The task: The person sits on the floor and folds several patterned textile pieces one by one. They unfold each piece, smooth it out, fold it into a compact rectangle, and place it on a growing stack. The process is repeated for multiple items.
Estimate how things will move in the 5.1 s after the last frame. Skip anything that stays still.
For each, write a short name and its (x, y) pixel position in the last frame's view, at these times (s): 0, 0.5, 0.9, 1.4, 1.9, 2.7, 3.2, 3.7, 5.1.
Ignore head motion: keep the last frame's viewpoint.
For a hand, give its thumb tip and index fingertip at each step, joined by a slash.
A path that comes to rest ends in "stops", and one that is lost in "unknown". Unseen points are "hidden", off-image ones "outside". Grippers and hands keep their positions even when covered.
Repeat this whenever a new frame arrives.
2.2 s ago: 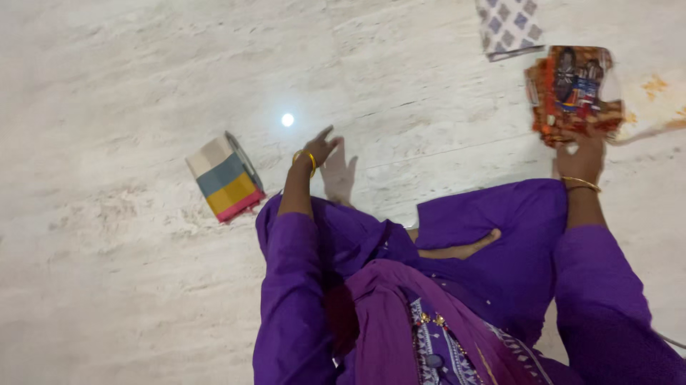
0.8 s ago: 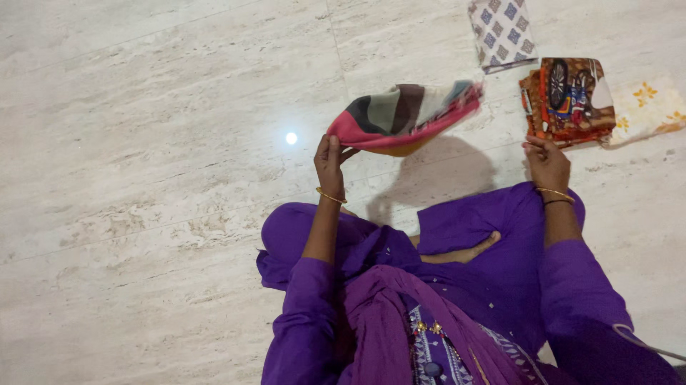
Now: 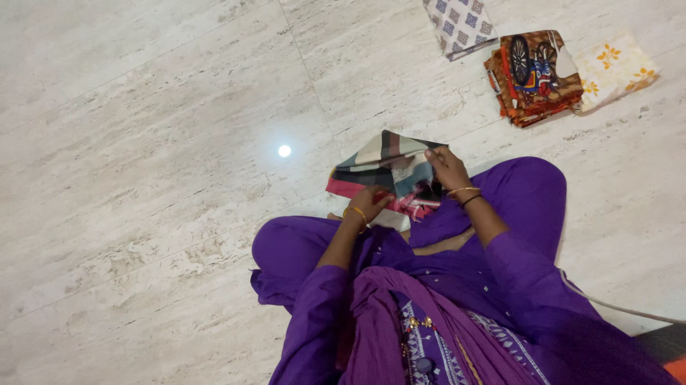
multicolored striped cloth: (390, 171) (403, 158) (416, 146) (386, 177) (390, 173) (301, 224) (295, 126) (270, 107) (445, 117)
left hand: (391, 197)/(385, 186) (402, 180)/(388, 166) (332, 174)/(329, 163) (270, 185)/(268, 168) (264, 194)/(264, 178) (186, 206)/(190, 197) (70, 112)/(74, 106) (148, 316)/(127, 331) (303, 174)/(304, 165)
right hand: (425, 151)/(430, 157) (440, 120)/(429, 121) (502, 98)/(507, 74) (496, 110)/(493, 101) (509, 104)/(516, 107) (382, 209)/(372, 188) (406, 27)/(412, 19) unknown

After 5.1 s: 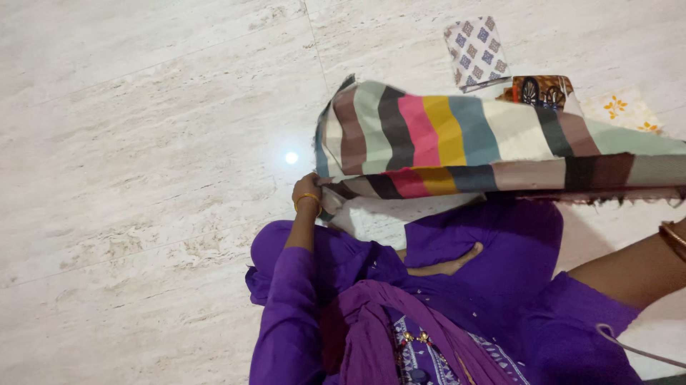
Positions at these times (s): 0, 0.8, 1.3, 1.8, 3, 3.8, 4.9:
multicolored striped cloth: (461, 144) (333, 65) (358, 95) (366, 129) (351, 114) (354, 112) (351, 161)
left hand: (316, 183)/(318, 175) (124, 85)/(121, 68) (231, 208)/(231, 196) (264, 221)/(268, 218) (372, 184)/(374, 174) (379, 184)/(377, 168) (194, 166)/(197, 165)

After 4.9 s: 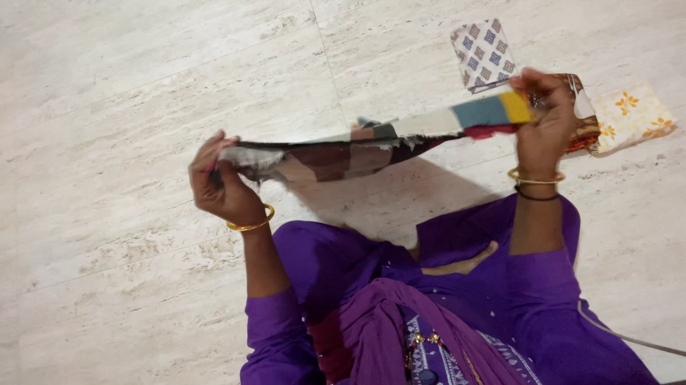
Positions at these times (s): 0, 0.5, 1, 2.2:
multicolored striped cloth: (370, 150) (374, 145) (349, 72) (361, 129)
left hand: (222, 151)/(225, 150) (216, 97)/(217, 107) (329, 206)/(319, 203) (379, 180)/(385, 163)
right hand: (508, 97)/(528, 74) (462, 2)/outside (496, 0)/outside (444, 166)/(431, 159)

